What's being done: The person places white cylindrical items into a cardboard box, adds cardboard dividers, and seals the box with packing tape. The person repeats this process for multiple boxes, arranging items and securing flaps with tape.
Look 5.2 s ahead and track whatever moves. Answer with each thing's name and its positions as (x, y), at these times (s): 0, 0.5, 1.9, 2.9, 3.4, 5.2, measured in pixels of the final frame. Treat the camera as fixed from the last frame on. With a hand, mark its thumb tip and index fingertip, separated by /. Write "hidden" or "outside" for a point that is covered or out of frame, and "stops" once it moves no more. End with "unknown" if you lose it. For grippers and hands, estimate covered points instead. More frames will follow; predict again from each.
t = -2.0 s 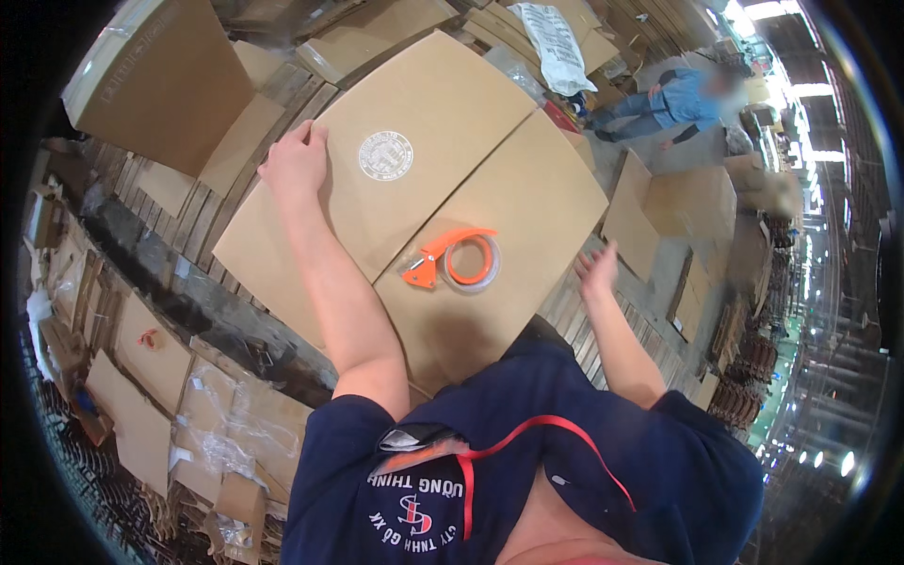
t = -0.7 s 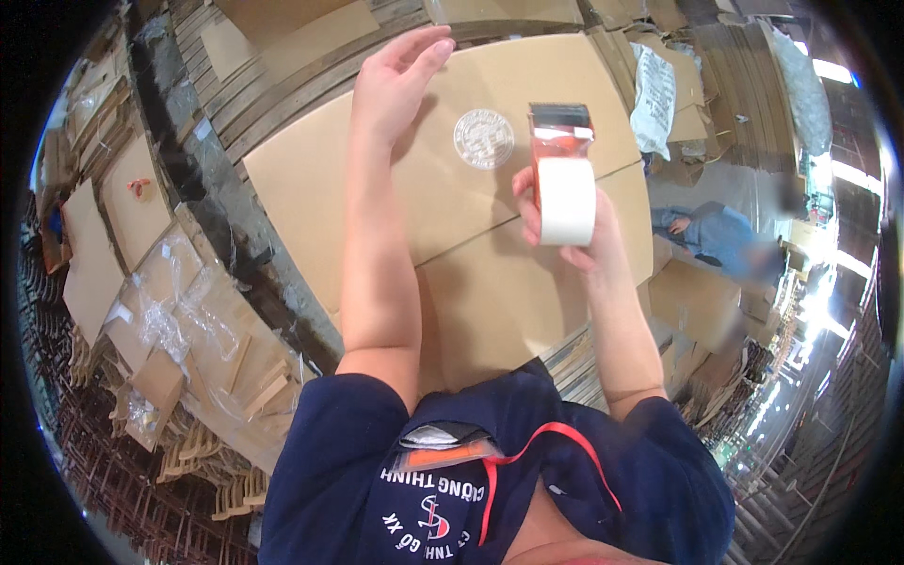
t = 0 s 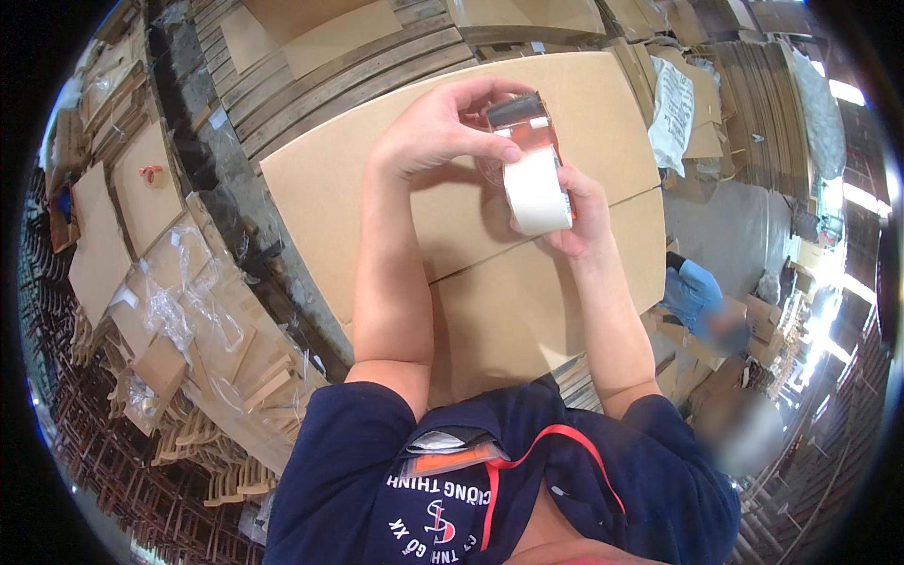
orange tape dispenser: (531, 167) (532, 169) (516, 198) (501, 95) (588, 390) (654, 307)
left hand: (520, 155)/(530, 96) (518, 143)/(531, 86) (493, 98)/(499, 108) (326, 90)/(347, 93) (354, 64)/(371, 78) (499, 154)/(494, 159)
right hand: (555, 168)/(521, 147) (556, 170)/(521, 156) (565, 207)/(522, 186) (507, 100)/(504, 75) (592, 417)/(593, 394) (672, 353)/(685, 321)

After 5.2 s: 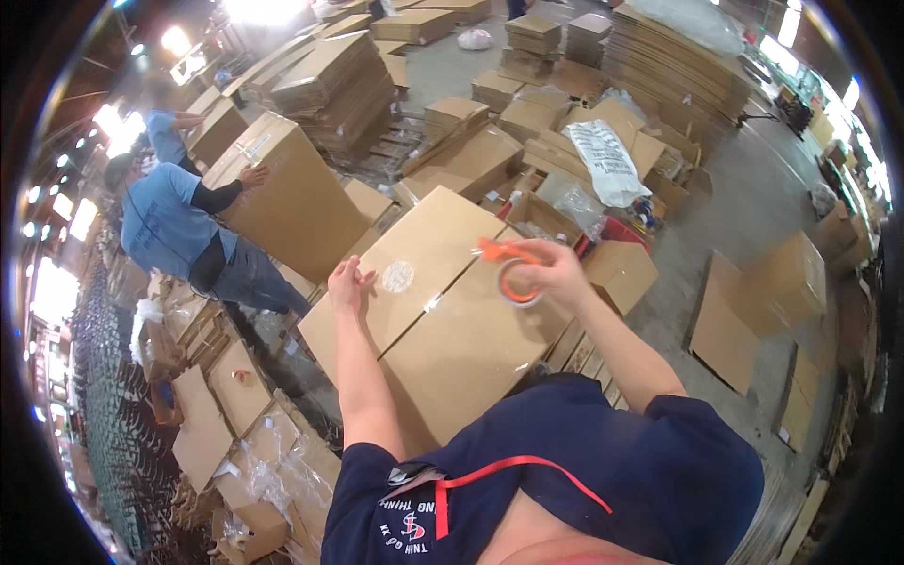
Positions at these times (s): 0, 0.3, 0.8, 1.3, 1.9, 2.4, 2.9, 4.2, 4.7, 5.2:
orange tape dispenser: (514, 270) (493, 266) (489, 266) (489, 263) (491, 268) (483, 260) (315, 425) (511, 273) (568, 219) (533, 216)
left hand: (349, 250)/(353, 254) (354, 305)/(365, 307) (371, 461)/(384, 465) (384, 479)/(389, 491) (375, 483)/(354, 485) (443, 342)/(399, 327) (422, 371)/(374, 361) (417, 364)/(403, 375) (481, 277)/(441, 280) (527, 259)/(499, 244)
right hand: (522, 279)/(517, 252) (505, 261)/(484, 250) (497, 259)/(474, 254) (496, 258)/(474, 251) (499, 257)/(476, 250) (493, 257)/(481, 231) (319, 421)/(311, 416) (522, 265)/(518, 270) (580, 221)/(579, 222) (541, 215)/(537, 218)

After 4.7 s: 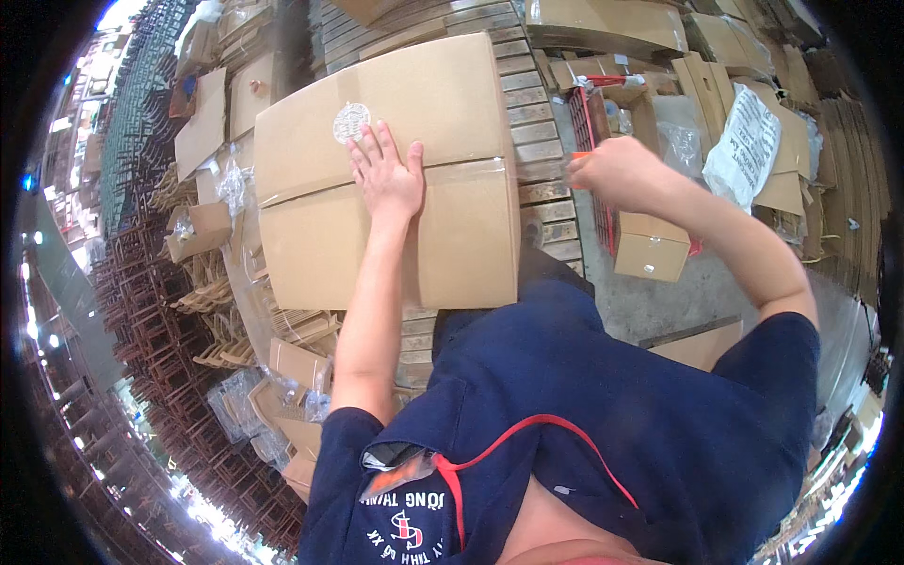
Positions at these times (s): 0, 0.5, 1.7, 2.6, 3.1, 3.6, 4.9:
orange tape dispenser: (581, 165) (538, 124) (558, 229) (516, 63) (526, 358) (575, 356) (651, 196)
left hand: (419, 145)/(375, 123) (498, 163)/(467, 123) (500, 140)/(510, 122) (452, 279)/(458, 256) (499, 265)/(512, 242) (516, 317)/(515, 305) (253, 251)/(244, 247)
right hand: (592, 183)/(591, 182) (547, 131)/(543, 130) (569, 244)/(562, 243) (502, 52)/(511, 42) (527, 359)/(530, 332) (565, 344)/(571, 335) (650, 194)/(669, 186)

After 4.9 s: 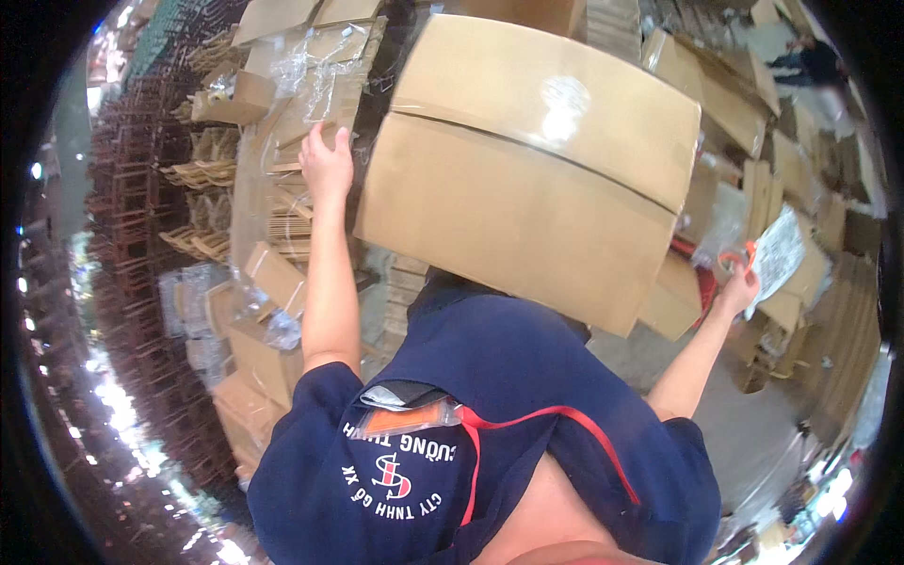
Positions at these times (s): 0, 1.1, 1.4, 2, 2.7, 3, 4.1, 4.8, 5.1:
orange tape dispenser: (736, 260) (402, 226) (337, 133) (391, 64) (341, 113) (334, 166) (349, 254) (372, 319) (380, 338)
left hand: (360, 128)/(341, 121) (423, 238)/(427, 199) (411, 217)/(413, 190) (431, 116)/(415, 89) (368, 75)/(382, 97) (370, 118)/(409, 108) (481, 31)/(458, 10) (453, 49)/(463, 33) (423, 137)/(434, 120)
right hand: (738, 258)/(750, 258) (400, 229)/(403, 213) (335, 147)/(340, 128) (391, 65)/(394, 72) (331, 154)/(326, 130) (321, 201)/(314, 176) (326, 284)/(334, 264) (346, 318)/(356, 318) (387, 374)/(391, 372)

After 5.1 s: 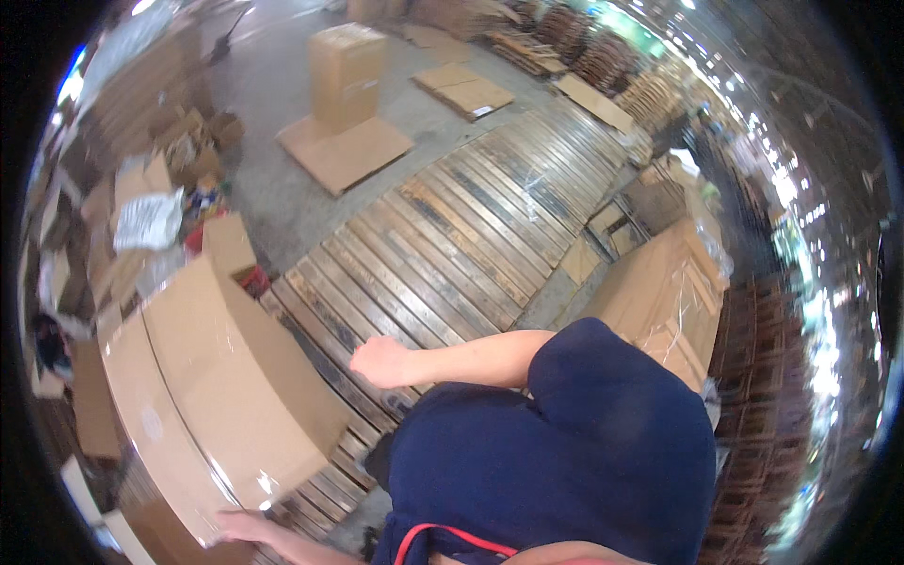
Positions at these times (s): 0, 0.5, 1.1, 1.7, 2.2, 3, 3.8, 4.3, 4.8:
orange tape dispenser: (349, 412) (326, 377) (193, 420) (197, 412) (177, 322) (95, 408) (178, 464) (219, 482) (244, 430)
closed cardboard box with round logo: (212, 395) (228, 395) (201, 395) (209, 397) (214, 349) stops
open cardboard box with white wrapped items: outside outside outside outside outside outside outside (208, 530) (208, 530)
bunch of folded cardboard dividers: (262, 490) (262, 490) (262, 490) (262, 490) (262, 490) (262, 490) (262, 490) (262, 490) (260, 454)
left hand: (223, 509)/(213, 511) (262, 473)/(266, 491) (301, 493)/(294, 495) (180, 518)/(175, 508) (262, 540)/(264, 536) unknown
right hand: (373, 373)/(372, 371) (337, 386)/(327, 375) (199, 427)/(187, 407) (195, 410)/(186, 393) (181, 325)/(180, 305) (96, 414)/(88, 391) unknown

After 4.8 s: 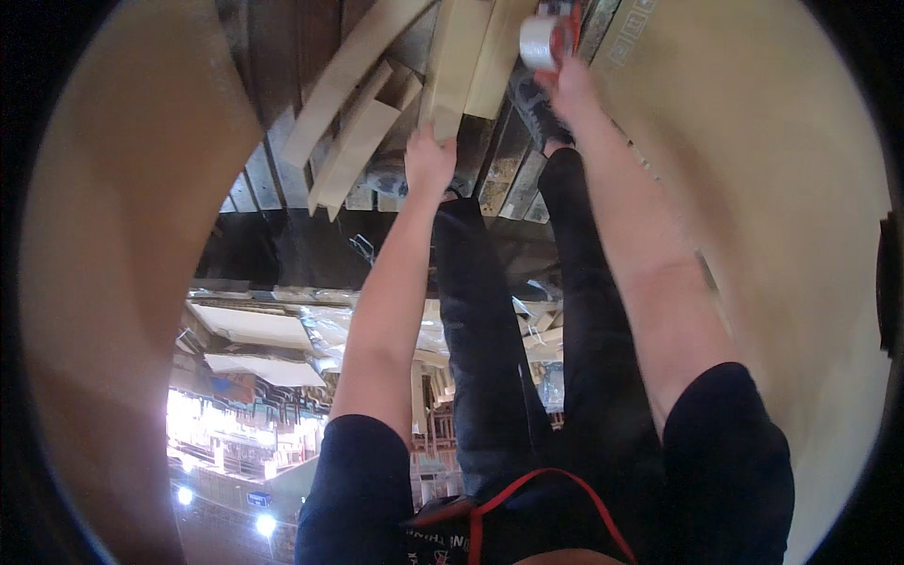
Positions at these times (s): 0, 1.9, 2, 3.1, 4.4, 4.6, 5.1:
orange tape dispenser: (551, 37) (458, 70) (458, 70) (475, 39) (767, 163) hidden hidden
bunch of folded cardboard dividers: (470, 59) (451, 112) (455, 114) (474, 106) (719, 36) hidden hidden
bunch of notched cardboard dividers: (353, 106) (353, 106) (353, 106) (353, 106) (321, 298) (372, 521) outside
left hand: (442, 147)/(422, 134) (466, 135)/(413, 104) (473, 141)/(424, 103) (477, 142)/(433, 118) (384, 324)/(300, 306) (423, 512)/(340, 520) outside
right hand: (534, 49)/(525, 48) (463, 68)/(455, 61) (464, 68)/(456, 61) (474, 18)/(471, 20) (775, 128)/(794, 74) unknown

